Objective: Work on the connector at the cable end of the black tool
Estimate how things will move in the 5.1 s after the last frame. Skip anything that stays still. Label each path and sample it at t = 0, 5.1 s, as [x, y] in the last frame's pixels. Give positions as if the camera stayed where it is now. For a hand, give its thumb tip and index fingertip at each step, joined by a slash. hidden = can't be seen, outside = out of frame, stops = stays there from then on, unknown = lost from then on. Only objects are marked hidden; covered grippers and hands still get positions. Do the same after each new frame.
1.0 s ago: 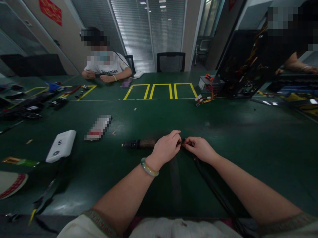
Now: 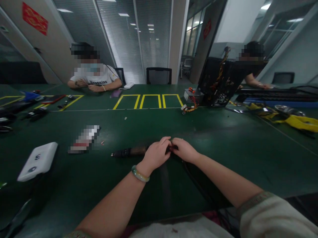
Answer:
black corded electric screwdriver: [144, 150] [115, 220]
left hand: [169, 152]/[170, 147] [121, 230]/[126, 210]

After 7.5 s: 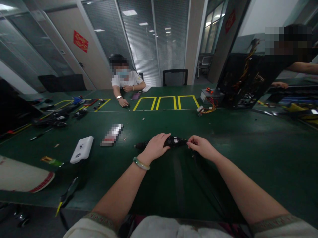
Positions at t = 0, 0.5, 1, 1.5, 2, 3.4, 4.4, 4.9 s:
black corded electric screwdriver: [160, 143] [158, 147] [158, 153] [158, 146] stops
left hand: [171, 147]/[172, 135] [181, 149]/[180, 142] [181, 157]/[182, 148] [177, 151]/[180, 145] [181, 149]/[182, 147] stops
right hand: [188, 144]/[188, 145] [190, 146]/[191, 147] [192, 157]/[192, 157] [188, 152]/[187, 151] [187, 150]/[187, 150] [186, 149]/[185, 147] [185, 148]/[185, 151] [185, 148]/[186, 150]

